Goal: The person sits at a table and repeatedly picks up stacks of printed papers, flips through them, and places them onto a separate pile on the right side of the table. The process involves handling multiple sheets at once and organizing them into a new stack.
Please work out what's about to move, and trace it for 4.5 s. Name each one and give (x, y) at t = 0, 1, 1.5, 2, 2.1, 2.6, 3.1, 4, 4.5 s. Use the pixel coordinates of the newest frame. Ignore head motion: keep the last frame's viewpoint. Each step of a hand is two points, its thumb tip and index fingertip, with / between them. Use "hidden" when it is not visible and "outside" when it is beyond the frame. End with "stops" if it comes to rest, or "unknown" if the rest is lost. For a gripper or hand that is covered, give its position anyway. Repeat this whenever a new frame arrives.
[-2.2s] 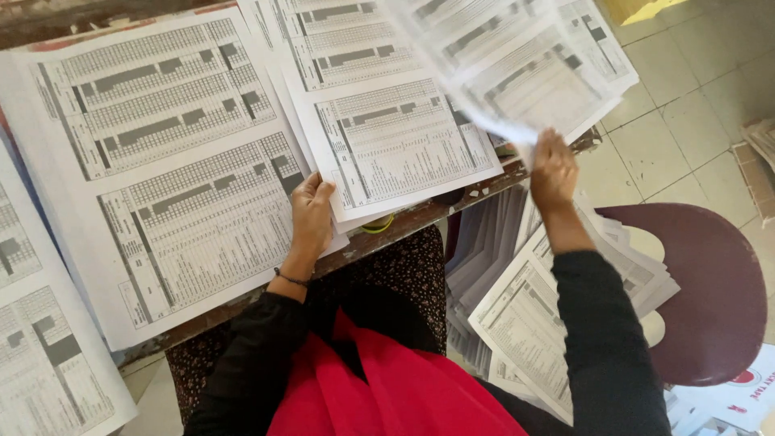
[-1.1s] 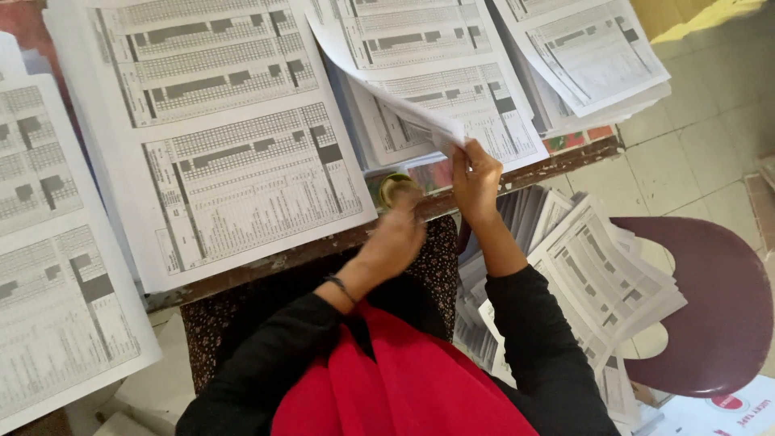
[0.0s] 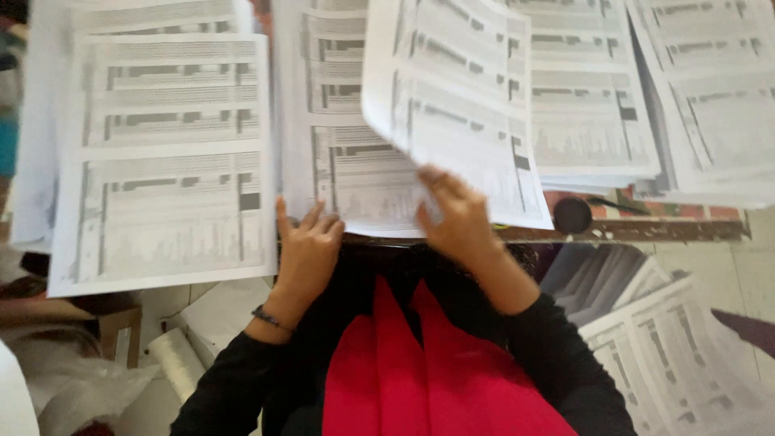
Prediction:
bunch of printed sheets: (454, 109) (508, 54) (470, 75) (393, 178) (390, 182) (408, 149) (460, 99) (415, 72) (519, 152)
left hand: (342, 230)/(344, 226) (193, 239)/(208, 212) (407, 267)/(404, 246) (321, 236)/(317, 229) (321, 231)/(320, 230) (332, 232)/(330, 201) (343, 115)/(337, 117) (336, 127)/(312, 127) (371, 155)/(357, 144)
right hand: (424, 199)/(421, 184) (569, 97)/(589, 93) (467, 183)/(466, 168) (405, 282)/(423, 247) (465, 222)/(490, 203) (481, 221)/(494, 213) (555, 142)/(579, 122) (497, 160)/(495, 158) (559, 253)/(562, 246)

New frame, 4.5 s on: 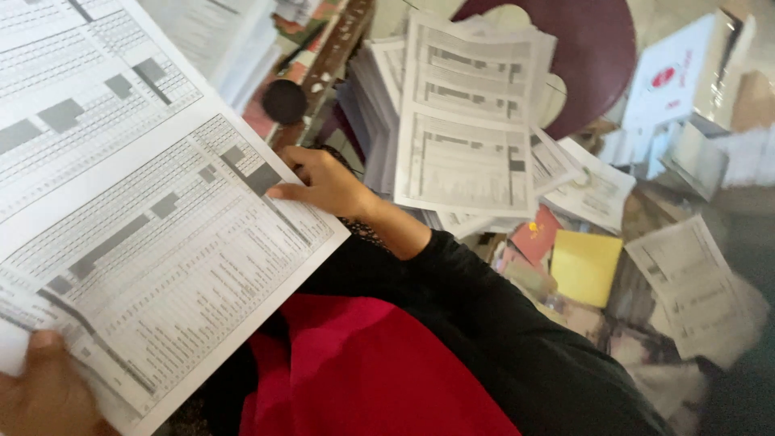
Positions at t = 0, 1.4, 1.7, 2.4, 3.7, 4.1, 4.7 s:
bunch of printed sheets: (121, 170) (437, 129) stops
left hand: (47, 336)/(24, 344) (155, 239)/(147, 230) (261, 219)/(246, 197) (267, 219)/(234, 189) (163, 356)/(80, 354) (108, 420)/(107, 411) outside
right hand: (269, 191)/(272, 174) (528, 168)/(575, 164) (356, 163)/(355, 135) (274, 5)/outside (85, 106)/(22, 76) (136, 414)/(88, 397) (70, 131)/(91, 116)

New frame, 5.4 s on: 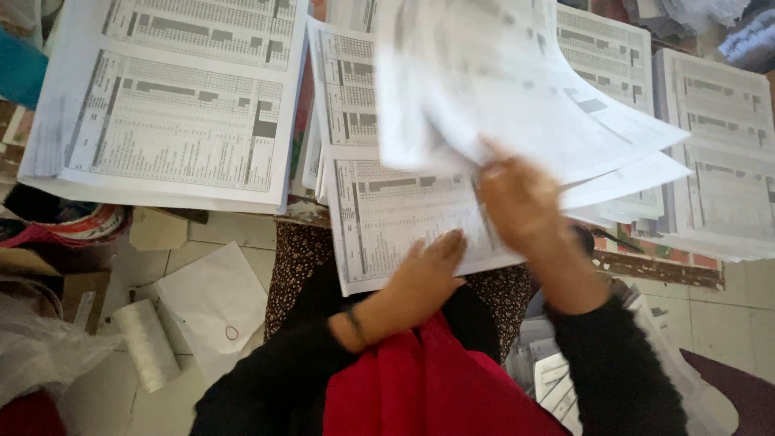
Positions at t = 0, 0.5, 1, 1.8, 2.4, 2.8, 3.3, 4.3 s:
bunch of printed sheets: (509, 97) (419, 161) (405, 163) (503, 101) (509, 81) (495, 84) (459, 103) (689, 414)
left hand: (463, 280)/(466, 243) (339, 219)/(333, 215) (368, 210)/(358, 223) (419, 158)/(399, 115) (452, 67)/(440, 71) (432, 80)/(428, 84) (381, 140)/(347, 139) (579, 300)/(593, 296)
right hand: (512, 159)/(515, 167) (375, 314)/(390, 295) (495, 234)/(509, 231) (570, 189)/(581, 169) (587, 144)/(595, 141) (575, 155)/(582, 145) (530, 216)/(522, 214) outside

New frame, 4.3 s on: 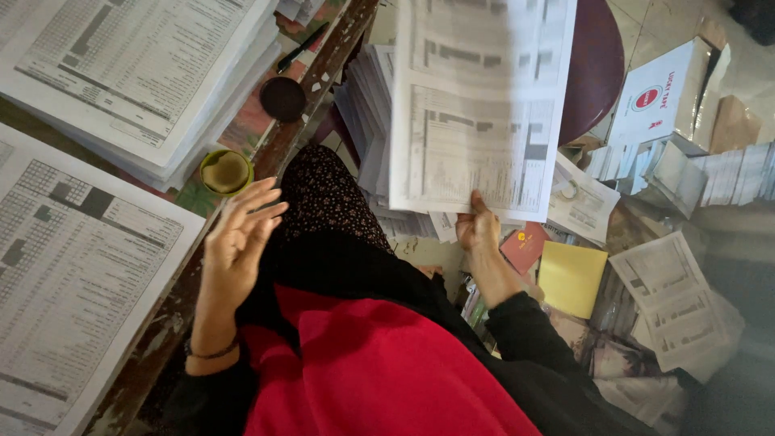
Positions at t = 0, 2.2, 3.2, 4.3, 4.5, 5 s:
bunch of printed sheets: (482, 85) (447, 140) stops
bunch of printed sheets: hidden outside outside outside outside (122, 278)
left hand: (270, 220)/(278, 193) (184, 174)/(170, 159) (74, 420)/(73, 415) (188, 339)/(141, 323) (111, 425)/(125, 423) outside
right hand: (479, 190)/(478, 187) (212, 29)/(191, 21) (92, 390)/(67, 387) outside (108, 378)/(89, 382) (185, 302)/(159, 265)

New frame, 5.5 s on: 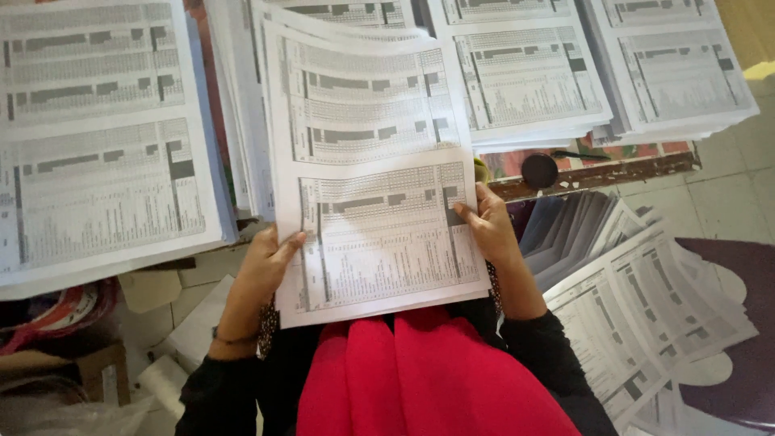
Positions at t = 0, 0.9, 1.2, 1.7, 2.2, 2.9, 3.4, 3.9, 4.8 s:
bunch of printed sheets: (375, 176) (375, 48) (382, 54) (438, 103) (611, 190) (641, 299) stops
left hand: (311, 223)/(315, 231) (286, 91)/(243, 68) (273, 105)/(244, 79) (406, 155)/(394, 138) (573, 228)/(583, 209) (468, 211)/(479, 204) (464, 212)/(468, 184) (464, 221)/(474, 182) (470, 144)/(473, 135)
right hand: (450, 200)/(452, 189) (475, 95)/(478, 90) (462, 117)/(463, 111) (537, 173)/(527, 165) (607, 302)/(611, 301) (649, 388)/(686, 431) (489, 205)/(486, 183) (614, 134)/(620, 115) (517, 131)/(521, 96)

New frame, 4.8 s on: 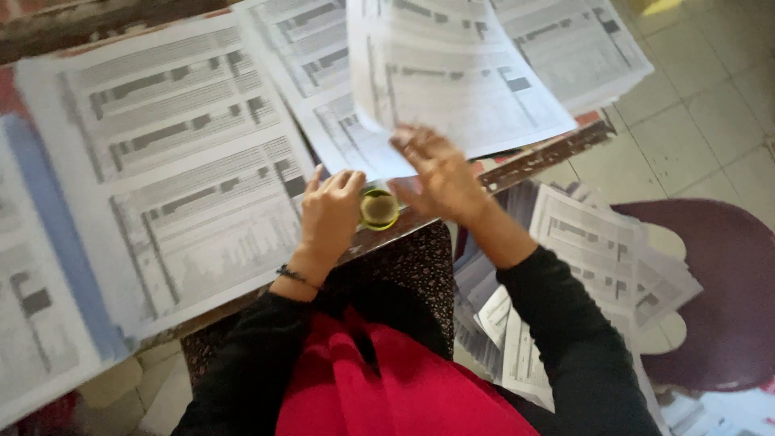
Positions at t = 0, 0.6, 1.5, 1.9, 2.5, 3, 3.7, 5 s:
bunch of printed sheets: (448, 67) (287, 119) (277, 95) (252, 110) (141, 289) (165, 305) (93, 246) (311, 171)
left hand: (363, 192)/(363, 182) (196, 332)/(197, 318) outside (248, 323)/(240, 287) (71, 378)/(80, 360) (101, 382)/(80, 375) outside unknown
right hand: (400, 175)/(390, 142) (302, 199)/(283, 178) (346, 108)/(371, 105) (289, 45)/(279, 14) outside (323, 280)/(333, 287) (287, 247)/(276, 225) (434, 215)/(420, 197)

